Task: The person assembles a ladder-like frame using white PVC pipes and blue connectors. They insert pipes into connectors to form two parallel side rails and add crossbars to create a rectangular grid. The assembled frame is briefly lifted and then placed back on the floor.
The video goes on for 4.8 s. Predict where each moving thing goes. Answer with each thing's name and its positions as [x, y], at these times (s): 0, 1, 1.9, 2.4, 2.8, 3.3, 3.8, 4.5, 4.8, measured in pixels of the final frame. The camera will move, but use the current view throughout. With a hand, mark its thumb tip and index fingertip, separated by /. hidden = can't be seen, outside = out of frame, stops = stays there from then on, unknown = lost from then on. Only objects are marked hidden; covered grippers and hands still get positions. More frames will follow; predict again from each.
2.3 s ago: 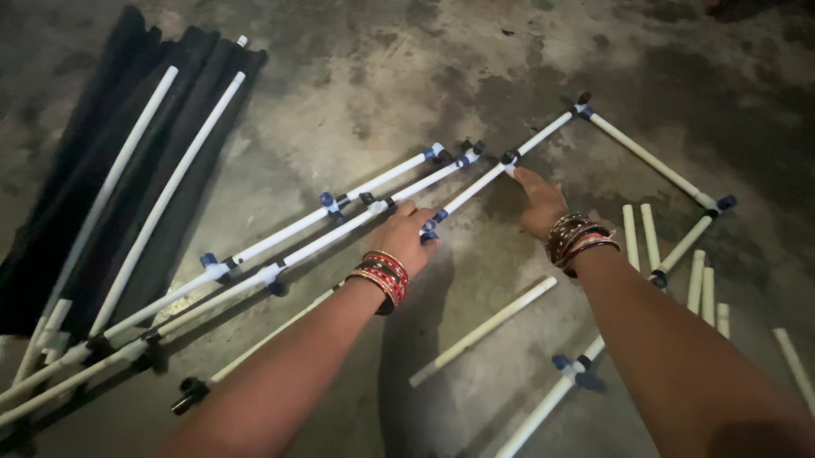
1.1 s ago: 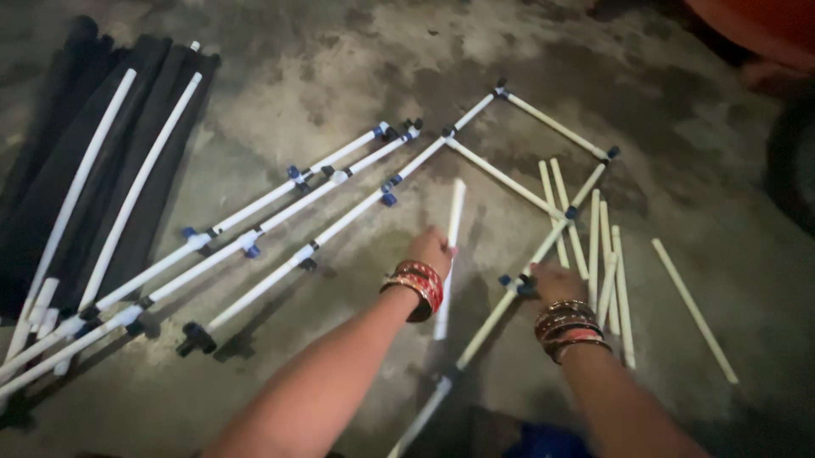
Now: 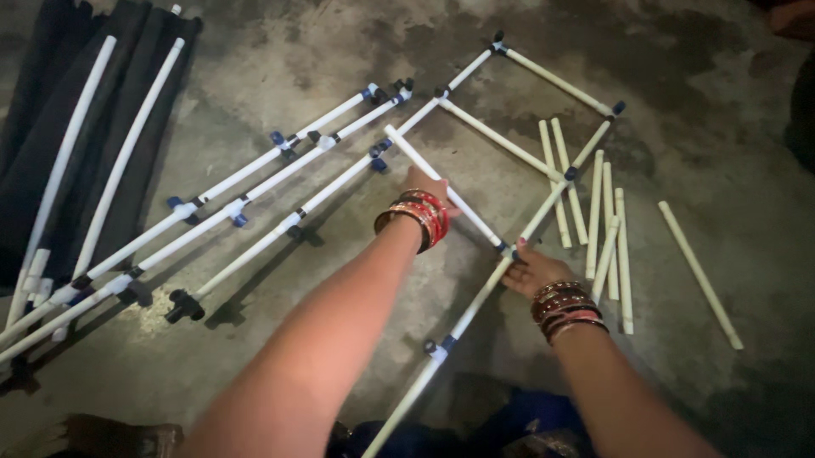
white pipe ladder frame with blue connectors: [446, 206] [449, 186] [449, 193] [464, 200] [463, 204] [462, 186] [454, 173] [459, 181] [465, 185]
short white PVC pipe: [443, 187] [450, 196] [449, 202] [463, 210] [460, 205] [461, 188] [454, 172] [459, 181] [465, 185]
short white PVC pipe: [570, 182] [570, 182] [570, 182] [570, 182] [570, 182] [570, 182] [575, 181] [651, 174] [518, 85]
left hand: [448, 180]/[445, 182] [375, 149]/[379, 133] [376, 145]/[373, 131] [390, 155]/[388, 144] [399, 145]/[395, 139] [389, 156]/[388, 119] [372, 136]/[384, 111] [363, 160]/[368, 129] [468, 107]/[446, 106]
right hand: [521, 242]/[517, 250] [454, 204]/[446, 186] [454, 207]/[445, 190] [468, 198]/[476, 185] [534, 242]/[536, 246] [542, 215]/[536, 215] [565, 231]/[577, 217] [668, 195]/[646, 195] [614, 149]/[601, 149]

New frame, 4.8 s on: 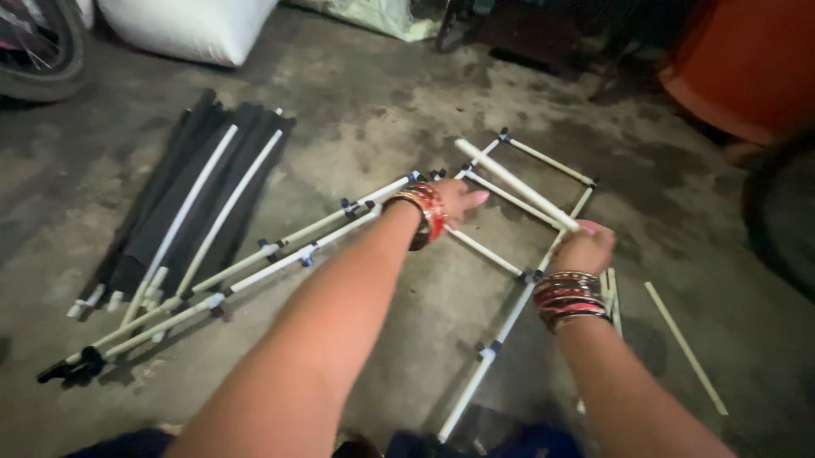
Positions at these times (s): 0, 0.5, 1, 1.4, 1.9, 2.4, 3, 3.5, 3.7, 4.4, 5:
short white PVC pipe: [520, 186] [440, 244] [368, 235] [378, 253] [374, 258] [374, 244] [434, 293] [430, 308] [431, 311] [437, 303] [439, 300]
left hand: [484, 195]/[467, 195] [438, 232]/[438, 238] [382, 264]/[361, 239] [387, 264]/[369, 257] [385, 266]/[369, 261] [377, 252]/[368, 249] [438, 284]/[429, 279] [433, 300]/[425, 298] [434, 304]/[435, 306] [393, 272]/[383, 264] [378, 262]/[377, 253]
right hand: [591, 232]/[582, 232] [510, 334]/[512, 331] [488, 346]/[503, 363] [484, 339]/[495, 348] [483, 338]/[495, 350] [495, 352]/[496, 353] [498, 345]/[494, 340] [509, 344]/[508, 337] [511, 345]/[512, 337] [507, 341]/[508, 336] [512, 338]/[508, 333]

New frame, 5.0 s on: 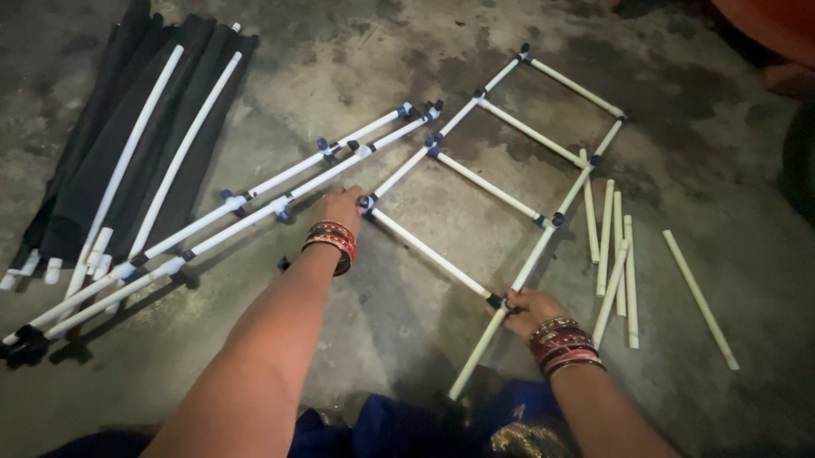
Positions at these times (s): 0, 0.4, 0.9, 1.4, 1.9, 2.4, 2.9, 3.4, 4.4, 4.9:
left hand: [360, 210]/[359, 199] [376, 206]/[368, 194] [374, 192]/[372, 201] [368, 188]/[369, 196] [371, 191]/[367, 188] [376, 198]/[370, 190] [384, 199]/[375, 185] [380, 198]/[369, 191] [391, 206]/[382, 203] [390, 205]/[379, 198]

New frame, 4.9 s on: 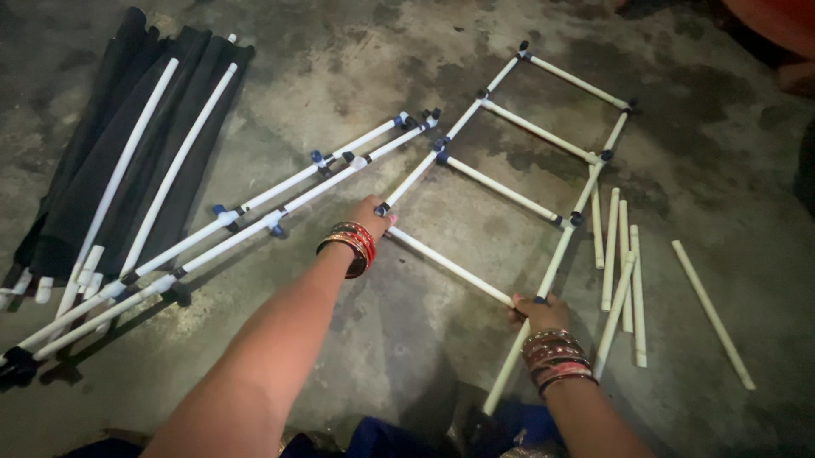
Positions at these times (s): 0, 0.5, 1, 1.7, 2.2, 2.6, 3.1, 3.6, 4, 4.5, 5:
white pipe ladder frame with blue connectors: [503, 190] [503, 187] [498, 176] [509, 152] [517, 153] [514, 153] [523, 147] [529, 150] [525, 150] [517, 153] [517, 153]
short white PVC pipe: [503, 190] [503, 187] [498, 176] [509, 152] [517, 153] [514, 153] [523, 147] [529, 150] [525, 150] [517, 153] [517, 153]
short white PVC pipe: [451, 266] [450, 259] [442, 249] [463, 217] [470, 218] [471, 217] [481, 210] [484, 213] [482, 213] [470, 212] [470, 212]
left hand: [394, 217]/[383, 210] [397, 210]/[390, 213] [392, 203]/[379, 191] [380, 209]/[377, 199] [350, 214]/[345, 206] [352, 225]/[348, 233] [367, 219]/[368, 229] [391, 244]/[374, 221] [383, 254]/[370, 225] [361, 225]/[355, 210] [375, 233]/[374, 220]
right hand: [517, 298]/[519, 303] [510, 292]/[515, 297] [501, 275]/[498, 277] [528, 277]/[527, 286] [508, 295]/[510, 299] [487, 321]/[491, 324] [496, 314]/[502, 318] [496, 314]/[504, 327] [503, 310]/[502, 315] [550, 302]/[539, 296] [590, 293]/[574, 288]

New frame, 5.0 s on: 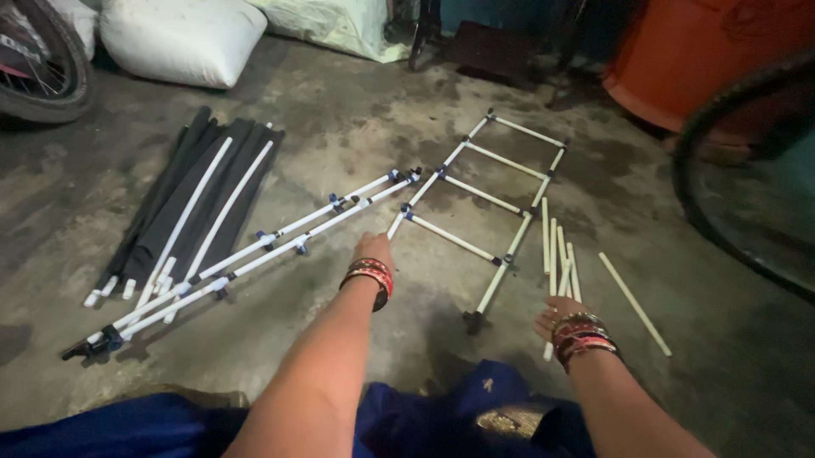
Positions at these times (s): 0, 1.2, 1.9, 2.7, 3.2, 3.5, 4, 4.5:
white pipe ladder frame with blue connectors: [484, 195] [490, 192] [493, 195] [491, 193] [493, 197] [497, 199] stops
short white PVC pipe: [484, 195] [490, 192] [493, 195] [491, 193] [493, 197] [497, 199] stops
short white PVC pipe: [558, 309] [564, 269] [489, 243] [477, 233] [475, 238] [478, 238] [419, 236] [414, 282]
left hand: [386, 253]/[385, 244] [394, 260]/[392, 246] [389, 272]/[386, 252] [376, 264]/[383, 231] [377, 250]/[382, 234] [384, 242]/[372, 216] [434, 243]/[432, 246] [413, 275]/[411, 279]
right hand: [555, 296]/[544, 296] [540, 313]/[549, 312] [516, 281]/[513, 258] [503, 270]/[500, 250] [504, 281]/[502, 254] [506, 285]/[502, 255] [466, 275]/[467, 260] [478, 317]/[481, 327]

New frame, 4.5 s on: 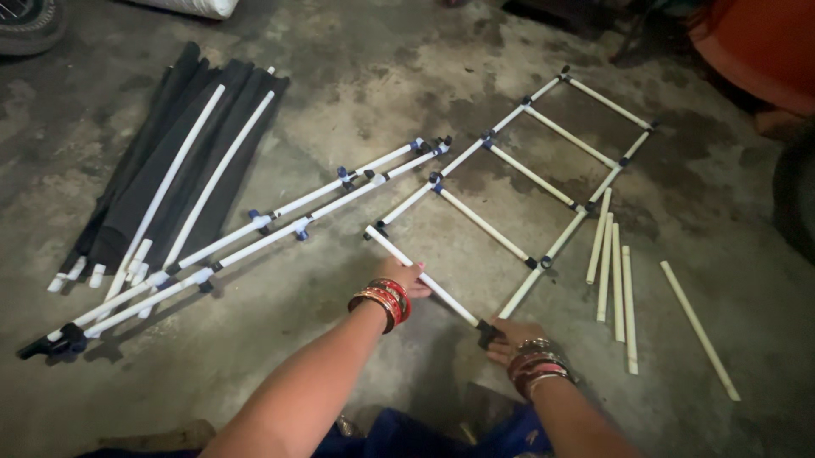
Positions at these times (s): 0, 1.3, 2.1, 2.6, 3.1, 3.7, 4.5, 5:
short white PVC pipe: [484, 225] [494, 232] [497, 232] [498, 231] [498, 232] [502, 232] stops
short white PVC pipe: [423, 276] [443, 290] [446, 292] [448, 291] [450, 291] [459, 295] stops
left hand: [422, 264]/[420, 268] [389, 245]/[373, 243] [387, 236]/[394, 236] [389, 233]/[393, 234] [396, 244]/[390, 236] [404, 254]/[401, 254] [403, 245]/[402, 248] [405, 246]/[403, 246]
right hand: [494, 318]/[496, 327] [497, 320]/[495, 327] [502, 322]/[502, 331] [508, 321]/[508, 329] [511, 321]/[512, 328] [519, 319]/[523, 327] stops

